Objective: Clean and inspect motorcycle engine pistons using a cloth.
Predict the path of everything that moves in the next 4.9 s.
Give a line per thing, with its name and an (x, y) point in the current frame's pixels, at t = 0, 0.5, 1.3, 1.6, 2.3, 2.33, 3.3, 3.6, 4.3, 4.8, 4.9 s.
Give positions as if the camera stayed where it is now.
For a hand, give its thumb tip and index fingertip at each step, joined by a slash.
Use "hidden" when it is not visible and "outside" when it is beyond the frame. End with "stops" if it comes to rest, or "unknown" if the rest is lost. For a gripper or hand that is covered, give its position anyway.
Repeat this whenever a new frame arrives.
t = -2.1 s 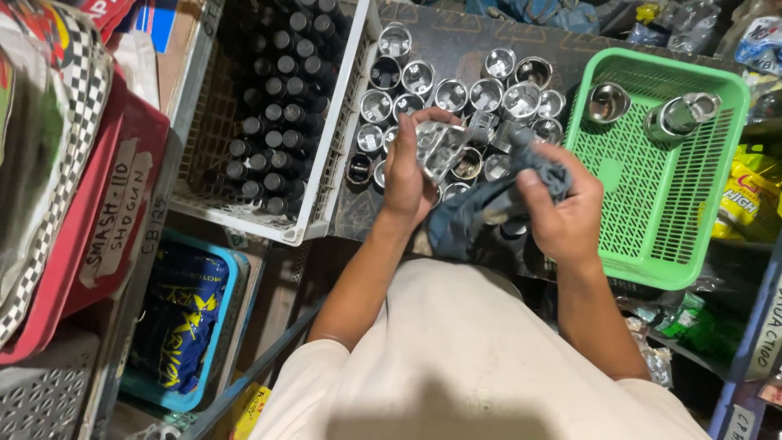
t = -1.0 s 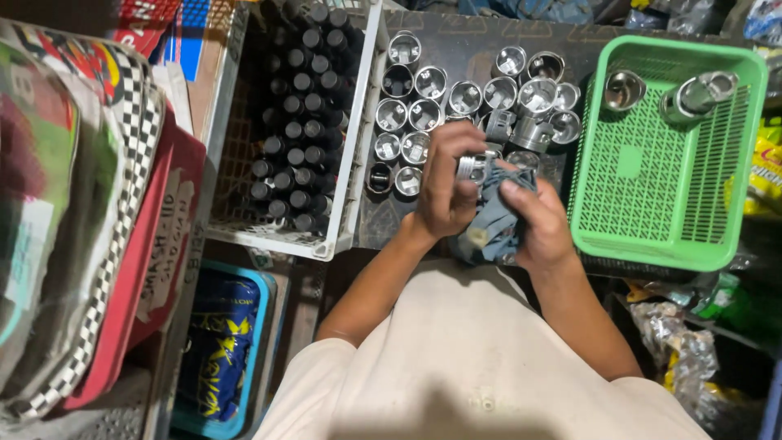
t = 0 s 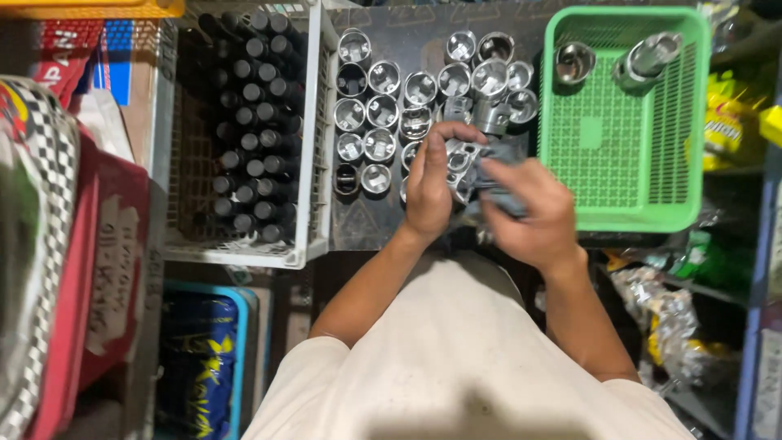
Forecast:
silver metal piston: (461, 169) (514, 198) (427, 160) (428, 153) (510, 185) (517, 183) (459, 192) (419, 183) (481, 183) (500, 183) (493, 175)
blue-grey cloth: (499, 183) (521, 210) (477, 188) (469, 188) (530, 214) (535, 215) (497, 212) (434, 218) (508, 202) (532, 198) (526, 191)
left hand: (429, 138)/(471, 137) (493, 167)/(509, 166) (397, 162)/(413, 134) (429, 172)/(419, 130) (528, 234)/(508, 137) (521, 223)/(514, 137) (466, 207)/(466, 154) (397, 185)/(417, 153) (494, 195)/(487, 152) (522, 194)/(481, 164) (519, 187)/(480, 154)
right hand: (484, 194)/(482, 162) (533, 225)/(507, 193) (473, 188)/(475, 161) (449, 190)/(454, 169) (513, 215)/(507, 195) (524, 212)/(516, 194) (492, 230)/(486, 191) (424, 234)/(417, 205) (502, 222)/(494, 187) (531, 216)/(526, 175) (520, 214)/(516, 175)

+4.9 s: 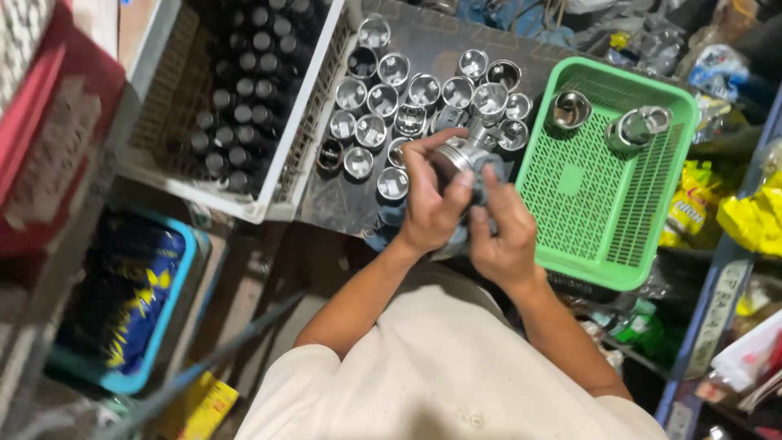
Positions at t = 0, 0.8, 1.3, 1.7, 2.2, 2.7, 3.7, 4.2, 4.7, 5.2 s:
silver metal piston: (458, 161) (390, 137) (432, 161) (405, 155) (373, 159) (406, 165) (392, 143) (401, 139) (395, 155) (396, 131)
blue-grey cloth: (484, 186) (433, 155) (472, 200) (449, 174) (420, 175) (451, 169) (422, 156) (423, 163) (431, 159) (412, 178)
left hand: (477, 177)/(453, 139) (392, 152)/(399, 97) (448, 222)/(443, 125) (419, 195)/(425, 115) (351, 147)/(405, 112) (375, 136)/(444, 122) (354, 112)/(423, 112) (367, 118)/(425, 121) (361, 123)/(415, 124) (363, 95)/(420, 104)
right hand: (473, 206)/(480, 167) (432, 141)/(439, 127) (472, 185)/(478, 169) (433, 159)/(446, 139) (409, 157)/(417, 146) (433, 149)/(439, 144) (409, 130)/(430, 110) (391, 159)/(424, 113) (409, 137)/(439, 100) (389, 156)/(420, 121)

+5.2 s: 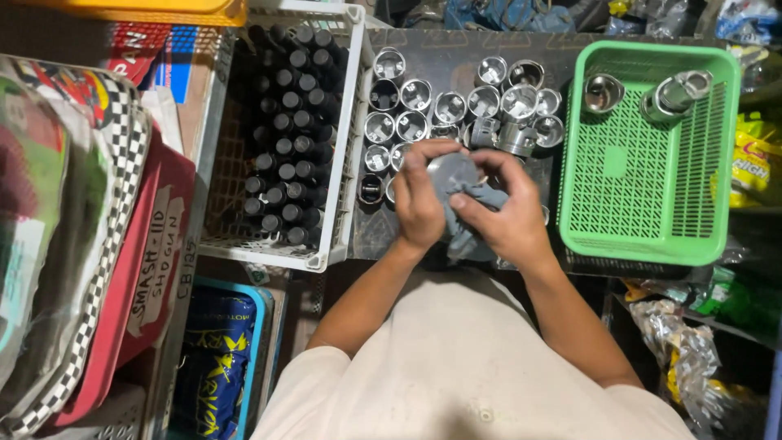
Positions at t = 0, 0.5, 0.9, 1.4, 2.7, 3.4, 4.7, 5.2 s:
silver metal piston: (452, 178) (475, 193) (460, 194) (443, 194) (473, 192) (478, 194) (453, 212) (502, 215)
blue-grey cloth: (473, 218) (498, 198) (491, 197) (475, 222) (504, 222) (517, 217) (490, 240) (521, 254)
left hand: (414, 153)/(469, 147) (446, 162)/(489, 162) (418, 166)/(466, 163) (401, 165)/(455, 163) (462, 191)/(454, 170) (504, 221)/(487, 161) (479, 216)/(462, 184) (514, 214)/(509, 179)
right hand: (446, 202)/(468, 159) (478, 173)/(499, 138) (474, 170)/(493, 131) (447, 199)/(471, 151) (458, 220)/(486, 150) (508, 195)/(503, 218) (466, 238)/(474, 237) (515, 237)/(521, 253)

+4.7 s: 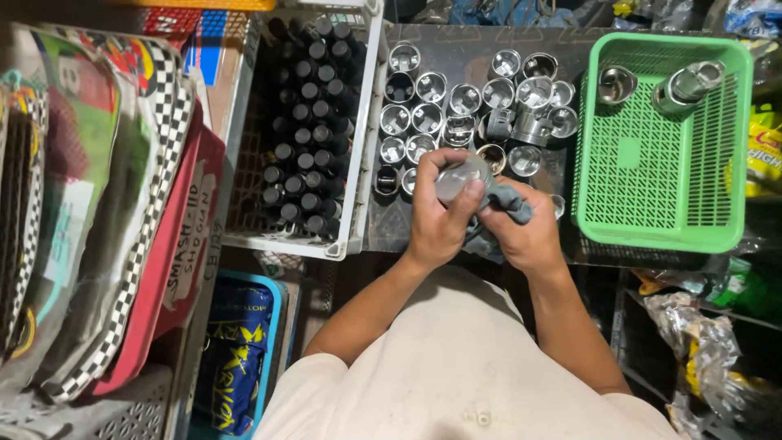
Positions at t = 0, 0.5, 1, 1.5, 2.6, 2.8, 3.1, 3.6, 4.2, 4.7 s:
silver metal piston: (462, 183) (512, 184) (544, 177) (473, 165) (453, 163) (487, 174) (503, 166) (499, 177) (504, 175) (498, 169)
blue-grey cloth: (499, 214) (530, 229) (591, 173) (500, 197) (482, 207) (516, 205) (526, 211) (512, 225) (522, 207) (524, 205)
left hand: (489, 184)/(471, 156) (525, 179)/(519, 148) (551, 178)/(532, 150) (496, 165)/(475, 138) (480, 192)/(450, 128) (516, 211)/(489, 141) (535, 207)/(504, 128) (525, 206)/(510, 141) (533, 206)/(511, 141) (527, 198)/(503, 122)
right hand: (475, 212)/(483, 213) (524, 212)/(530, 228) (590, 179)/(570, 146) (515, 196)/(496, 159) (491, 159)/(482, 148) (529, 149)/(517, 153) (548, 159)/(533, 151) (538, 169)/(519, 177) (561, 153)/(548, 163) (548, 145)/(531, 167)

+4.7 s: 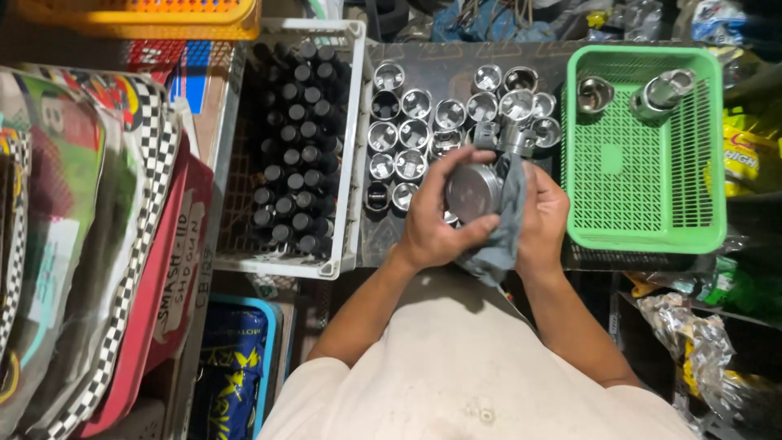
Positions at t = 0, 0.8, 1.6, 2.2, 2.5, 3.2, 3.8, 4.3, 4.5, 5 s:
silver metal piston: (474, 193) (475, 181) (471, 187) (444, 160) (467, 166) (462, 171) (451, 175) (464, 188) (473, 184) (479, 190)
blue-grey cloth: (503, 226) (503, 217) (496, 220) (467, 193) (499, 194) (488, 204) (475, 216) (490, 203) (489, 200) (508, 208)
left hand: (504, 221)/(476, 146) (506, 206)/(479, 144) (498, 204)/(483, 151) (465, 175)/(435, 131) (492, 198)/(456, 135) (483, 207)/(455, 140) (460, 206)/(443, 139) (486, 209)/(463, 158) (493, 214)/(465, 150) (485, 209)/(479, 165)
right hand: (523, 166)/(508, 188) (515, 157)/(502, 187) (500, 168)/(493, 189) (465, 172)/(467, 161) (508, 151)/(493, 169) (490, 180)/(477, 185) (495, 192)/(479, 177) (479, 179)/(484, 169) (469, 205)/(483, 177) (516, 173)/(508, 182)

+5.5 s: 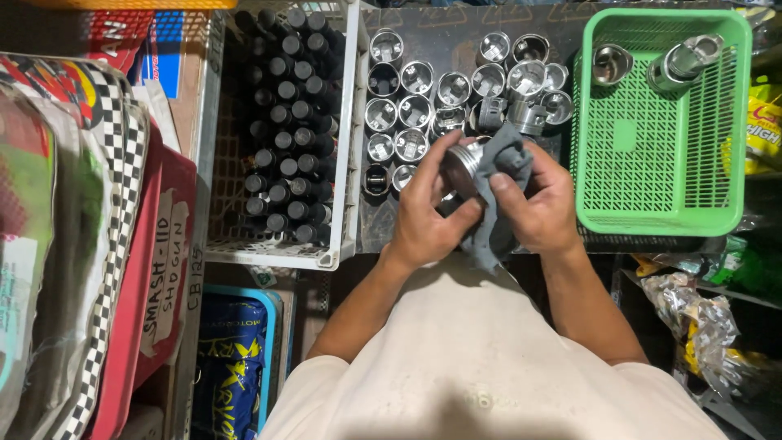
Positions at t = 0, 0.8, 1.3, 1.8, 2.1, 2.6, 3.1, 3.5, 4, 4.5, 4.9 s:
silver metal piston: (468, 167) (465, 171) (478, 170) (480, 167) (475, 164) (474, 168) (460, 168) (464, 176) (480, 181) (468, 162) (463, 166)
blue-grey cloth: (497, 189) (489, 194) (504, 187) (510, 180) (498, 192) (500, 189) (527, 185) (518, 205) (529, 175) (499, 196) (487, 223)
left hand: (487, 204)/(459, 134) (486, 206)/(461, 137) (498, 202)/(473, 135) (500, 199)/(473, 134) (495, 198)/(466, 129) (492, 191)/(470, 138) (483, 193)/(448, 130) (492, 208)/(461, 136) (513, 229)/(487, 139) (489, 202)/(463, 127) (448, 188)/(463, 124)
right hand: (485, 176)/(491, 173) (475, 180)/(479, 168) (496, 172)/(492, 162) (513, 157)/(502, 156) (486, 178)/(484, 164) (486, 177)/(491, 157) (580, 138)/(542, 144) (518, 183)/(523, 168) (523, 147)/(526, 141) (504, 194)/(483, 169) (464, 184)/(486, 136)

